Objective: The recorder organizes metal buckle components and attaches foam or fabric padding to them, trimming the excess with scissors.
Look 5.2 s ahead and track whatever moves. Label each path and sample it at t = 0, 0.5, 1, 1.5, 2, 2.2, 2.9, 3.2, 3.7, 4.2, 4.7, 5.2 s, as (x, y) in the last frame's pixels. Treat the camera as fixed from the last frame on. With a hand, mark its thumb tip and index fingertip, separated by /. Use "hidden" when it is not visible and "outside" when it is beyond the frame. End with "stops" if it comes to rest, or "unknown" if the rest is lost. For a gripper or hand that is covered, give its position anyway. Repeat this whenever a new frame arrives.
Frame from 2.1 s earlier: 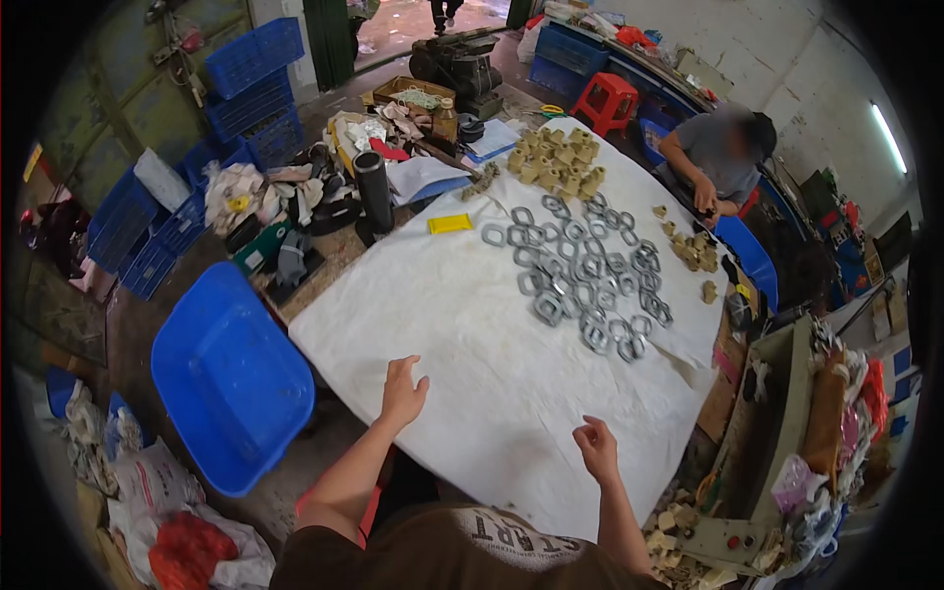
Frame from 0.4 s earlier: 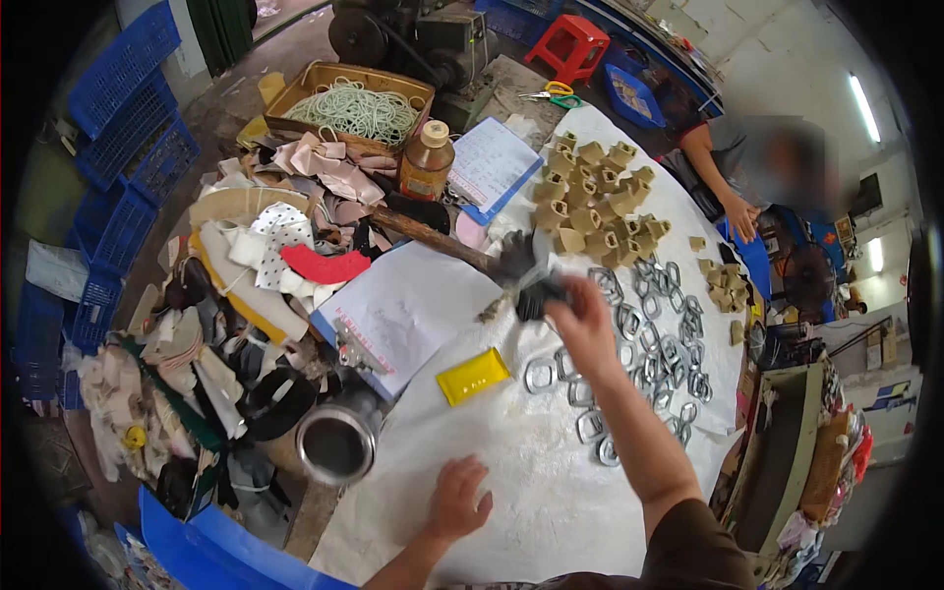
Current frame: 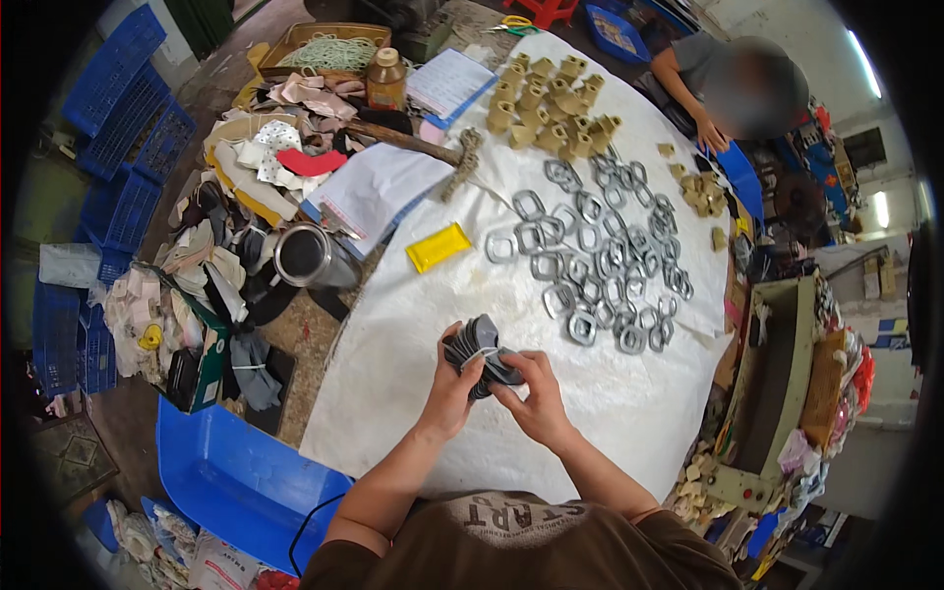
tied bundle of dark fabric pads: (475, 354) (523, 418) (514, 437) (488, 429) (387, 364) (391, 346) (449, 221) (450, 206) (470, 205) stops
stack of grey fabric pads: hidden hidden hidden (541, 461) (487, 412) (433, 389) (454, 398) stops
left hand: (481, 360)/(462, 328) (530, 430)/(516, 384) (506, 435)/(506, 400) (484, 421)/(490, 399) (373, 361)/(377, 352) (370, 346)/(375, 330) (436, 217)/(427, 199) (423, 204)/(439, 173) (562, 322)/(583, 289) (577, 347)/(603, 301) (581, 343)/(606, 314) (580, 336)/(601, 322)
right hand: (502, 385)/(506, 357) (534, 439)/(544, 409) (548, 461)/(547, 438) (540, 464)/(536, 441) (496, 427)/(497, 406) (447, 420)/(440, 396) (565, 392)/(576, 375) (591, 382)/(603, 369) (599, 334)/(630, 305) (584, 335)/(609, 309) (592, 339)/(619, 311) (602, 346)/(609, 338)

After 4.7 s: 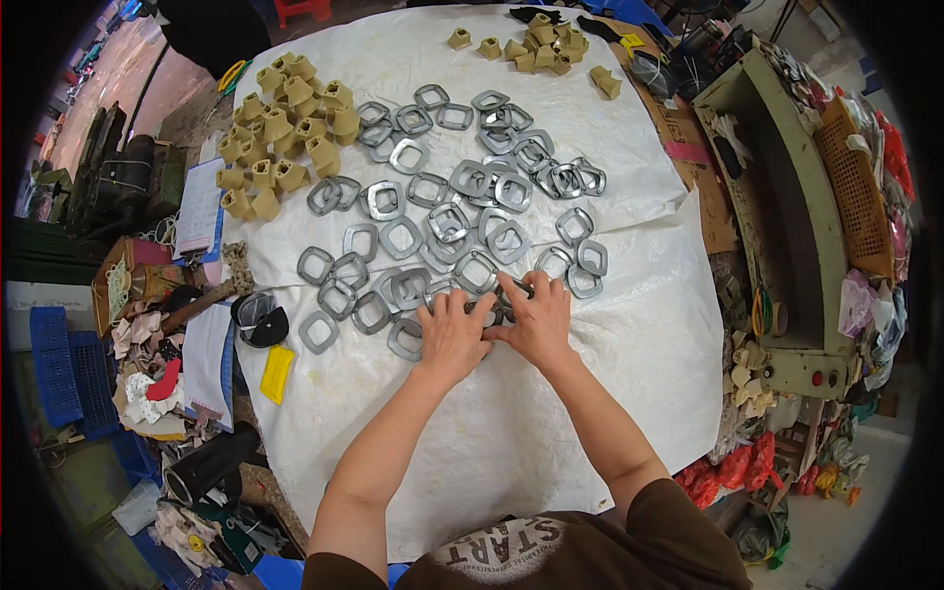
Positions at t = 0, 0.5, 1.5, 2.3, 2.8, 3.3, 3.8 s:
pile of metal buckle frames: (494, 307) (494, 320) (528, 472) (515, 481) stops
handful of metal buckle frames: hidden hidden (391, 320) (380, 302) (406, 326) (423, 331) (437, 367)
left hand: (484, 346)/(488, 297) (473, 343)/(485, 314) (484, 474)/(482, 433) (370, 309)/(362, 262) (385, 341)/(392, 302) (408, 344)/(416, 296) (415, 373)/(423, 354)
right hand: (492, 335)/(503, 282) (511, 334)/(512, 320) (524, 468)/(517, 417) (409, 347)/(396, 301) (421, 360)/(417, 331) (434, 363)/(423, 327) (448, 384)/(435, 355)

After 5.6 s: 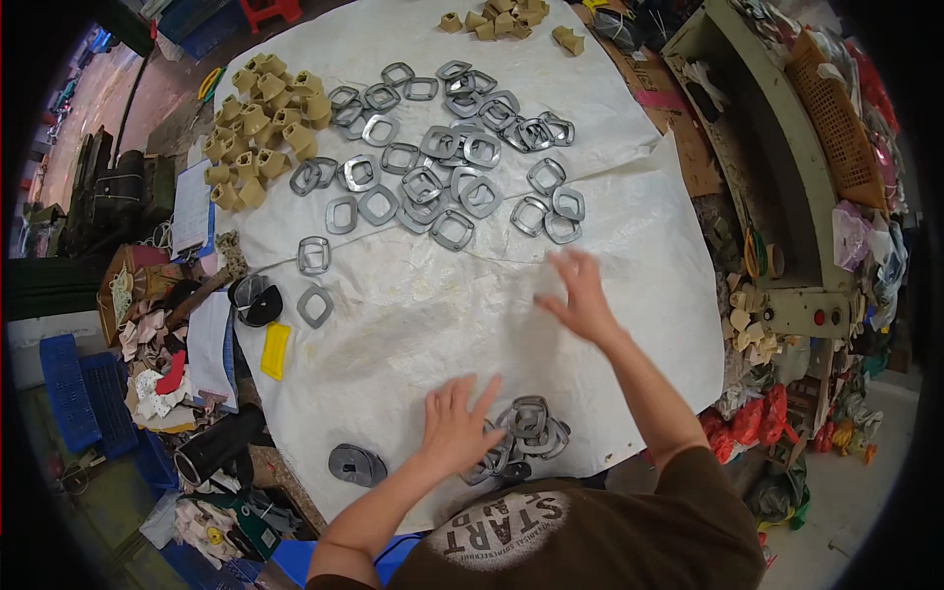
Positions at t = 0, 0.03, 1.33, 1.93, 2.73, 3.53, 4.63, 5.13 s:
handful of metal buckle frames: hidden hidden (436, 201) (423, 211) (451, 218) (460, 202) (559, 257) (488, 309)
left hand: (487, 428)/(486, 378) (488, 412)/(487, 360) (428, 206)/(411, 191) (384, 227)/(377, 208) (439, 210)/(433, 195) (450, 218)/(453, 193) (486, 255)/(512, 230) (422, 331)/(430, 298)
right hand: (530, 329)/(534, 282) (535, 299)/(542, 248) (574, 181)/(577, 168) (478, 206)/(454, 183) (480, 245)/(471, 223) (472, 216)/(469, 191) (564, 247)/(593, 216) (519, 313)/(519, 260)

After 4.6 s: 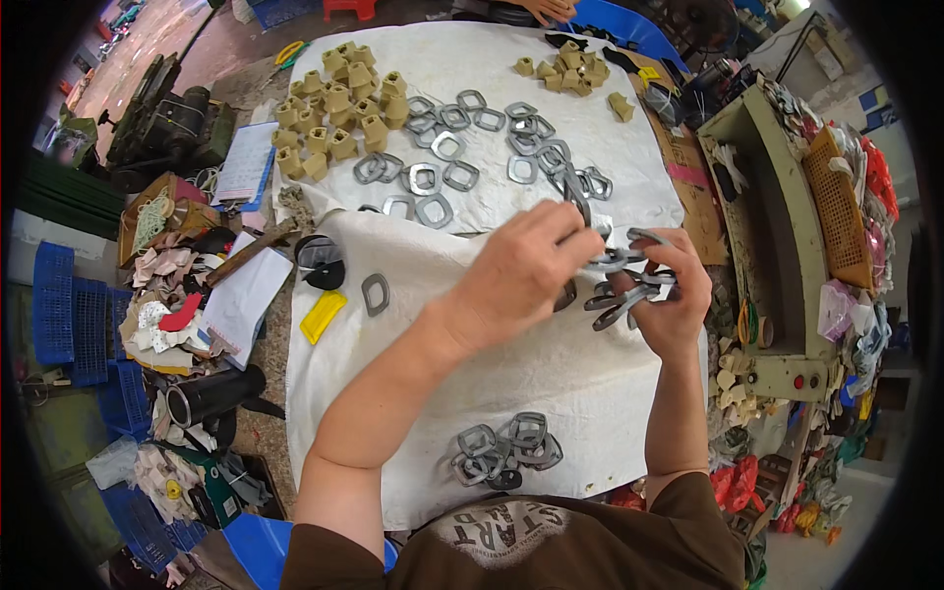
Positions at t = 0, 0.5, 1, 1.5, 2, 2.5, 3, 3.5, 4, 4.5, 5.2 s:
handful of metal buckle frames: (612, 273) (556, 299) hidden hidden hidden hidden hidden hidden hidden hidden hidden
small bunch of metal buckle frames: hidden hidden (497, 314) (512, 289) (530, 253) (586, 206) (531, 255) (520, 258) (631, 254) (586, 280) (604, 255)
square metal buckle frame: (375, 294) (375, 294) (375, 294) (375, 294) (375, 294) (375, 294) (402, 290) (338, 284) (302, 303) (266, 314) (356, 278)
white woven sheet: (494, 369) (494, 369) (494, 369) (497, 355) (499, 350) (499, 357) (501, 359) (499, 357) (496, 358) (481, 360) (479, 355)
left hand: (556, 261)/(587, 243) (494, 309)/(515, 280) (462, 474)/(474, 452) (446, 365)/(452, 338) (474, 305)/(492, 268) (450, 283)/(462, 257) (393, 308)/(397, 276) (329, 282)/(330, 266) (296, 306)/(291, 294) (252, 315)/(247, 307) (346, 270)/(353, 243)
right hand: (614, 269)/(643, 247) (576, 310)/(590, 265) (535, 481)/(498, 446) (537, 274)/(521, 264) (531, 241)/(528, 229) (589, 196)/(575, 180) (522, 271)/(526, 251) (530, 248)/(526, 238) (628, 249)/(629, 247) (592, 273)/(589, 263) (610, 249)/(611, 237)

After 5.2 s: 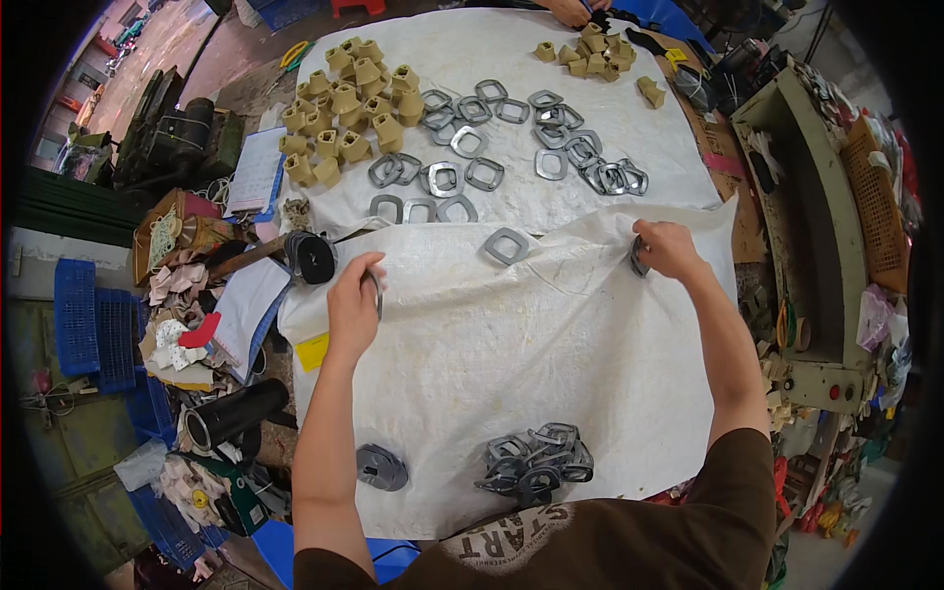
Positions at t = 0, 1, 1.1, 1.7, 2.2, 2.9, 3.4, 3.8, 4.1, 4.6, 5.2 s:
small bunch of metal buckle frames: (640, 255) (507, 239) (507, 234) (506, 228) (620, 86) hidden hidden hidden hidden hidden hidden
square metal buckle frame: (373, 294) (294, 171) (297, 184) (445, 291) (445, 290) (517, 440) hidden hidden hidden hidden hidden
left hand: (363, 283)/(370, 254) (290, 181)/(284, 169) (297, 184)/(292, 173) (435, 289)/(438, 275) (433, 285)/(437, 271) (499, 442)/(505, 413) (458, 490)/(450, 471) (520, 501)/(523, 491) (524, 502)/(527, 492) (520, 516)/(511, 505) (510, 517)/(496, 505)
right hand: (647, 249)/(647, 236) (512, 240)/(514, 232) (516, 231)/(519, 226) (513, 228)/(511, 221) (634, 104)/(632, 94) (568, 436)/(582, 401) (604, 434)/(608, 412) (592, 505)/(582, 494) (564, 538)/(548, 536) unknown

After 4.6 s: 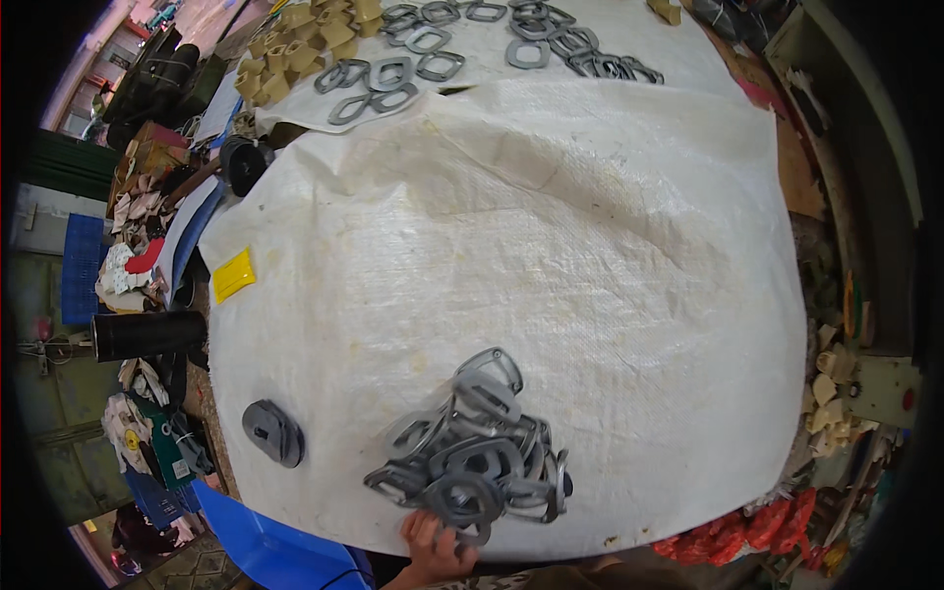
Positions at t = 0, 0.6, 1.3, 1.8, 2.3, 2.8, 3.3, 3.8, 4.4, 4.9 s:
stack of grey fabric pads: (273, 432) (273, 432) (273, 432) (273, 432) (273, 432) (273, 432) (273, 432) (286, 411) (273, 452) (273, 452)
grey fabric pad: hidden hidden hidden hidden hidden hidden hidden hidden (304, 489) (343, 507)
pile of metal buckle frames: (472, 450) (472, 450) (472, 450) (472, 450) (478, 461) (465, 459) (458, 473) stops
left hand: (467, 539)/(452, 523) (456, 536)/(432, 517) (468, 531)/(457, 511) (474, 518)/(464, 501) (436, 473)/(442, 473) (430, 470)/(439, 463) (399, 499)/(393, 495) (296, 421)/(281, 405) (314, 494)/(307, 497) (346, 509)/(345, 501)

